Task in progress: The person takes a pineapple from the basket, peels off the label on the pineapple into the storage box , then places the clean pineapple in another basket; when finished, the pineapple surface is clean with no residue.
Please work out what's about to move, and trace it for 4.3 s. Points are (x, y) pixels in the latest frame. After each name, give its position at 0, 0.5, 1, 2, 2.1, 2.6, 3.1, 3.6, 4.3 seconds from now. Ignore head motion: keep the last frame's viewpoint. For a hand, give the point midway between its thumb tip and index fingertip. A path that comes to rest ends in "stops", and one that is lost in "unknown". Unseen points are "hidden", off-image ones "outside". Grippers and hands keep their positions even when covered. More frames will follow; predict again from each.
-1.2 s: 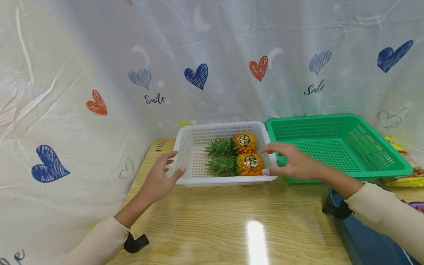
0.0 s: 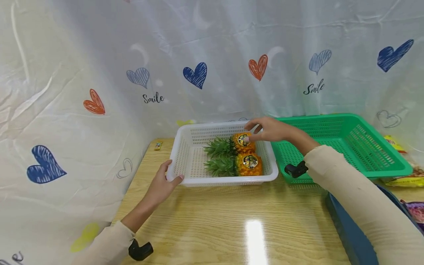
right hand: (243, 134) (238, 132) (236, 134) (235, 142) stops

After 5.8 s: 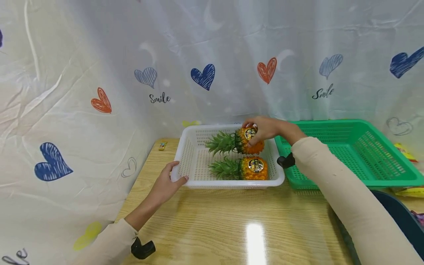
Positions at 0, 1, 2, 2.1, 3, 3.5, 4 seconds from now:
small orange pineapple with green crown: (242, 141) (253, 160) (267, 212) (268, 214) (264, 215) stops
round black and yellow label: (250, 134) (263, 154) (280, 204) (281, 207) (276, 210) stops
right hand: (243, 137) (251, 158) (268, 207) (268, 209) (265, 211) stops

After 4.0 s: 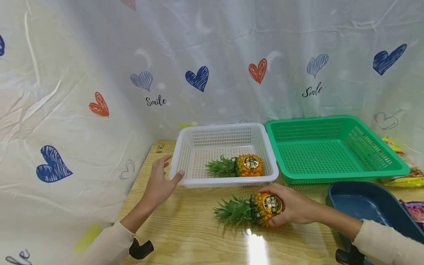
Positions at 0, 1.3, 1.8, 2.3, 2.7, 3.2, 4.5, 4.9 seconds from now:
left hand: (177, 164) (243, 203) (245, 210) stops
right hand: (262, 207) (259, 209) (259, 209) (261, 206) (265, 199) (262, 201) (267, 202) (267, 200)

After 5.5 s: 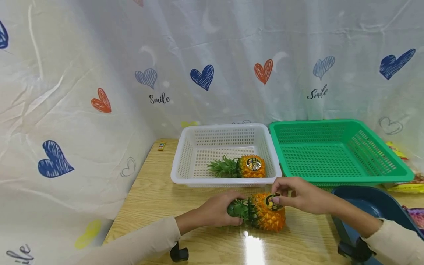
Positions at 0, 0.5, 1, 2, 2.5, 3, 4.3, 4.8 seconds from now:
round black and yellow label: (274, 202) (286, 199) (303, 199) (346, 204) (349, 211) hidden (345, 208) (341, 203)
right hand: (273, 200) (285, 196) (302, 194) (342, 197) (347, 206) unknown

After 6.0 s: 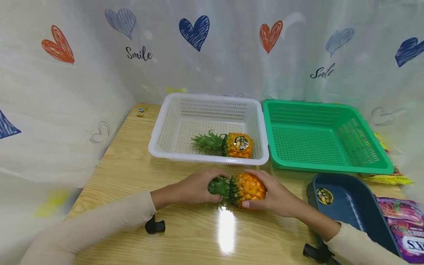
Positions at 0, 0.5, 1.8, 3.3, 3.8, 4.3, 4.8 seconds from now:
small orange pineapple with green crown: (242, 189) (241, 190) (244, 190) (293, 172) (305, 155) (315, 142) (325, 132)
left hand: (225, 188) (225, 188) (222, 185) (197, 159) stops
right hand: (242, 185) (240, 188) (242, 189) (293, 167) (305, 150) (315, 137) (324, 126)

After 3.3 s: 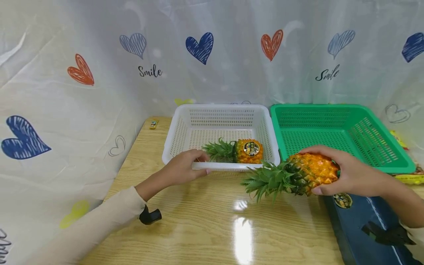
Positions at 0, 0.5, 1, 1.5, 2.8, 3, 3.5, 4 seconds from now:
small orange pineapple with green crown: (306, 174) (317, 157) (327, 143) (336, 133) (329, 126) (326, 128) (323, 130) (324, 131)
right hand: (305, 169) (316, 152) (326, 138) (335, 127) (327, 122) (326, 123) (324, 125) (326, 127)

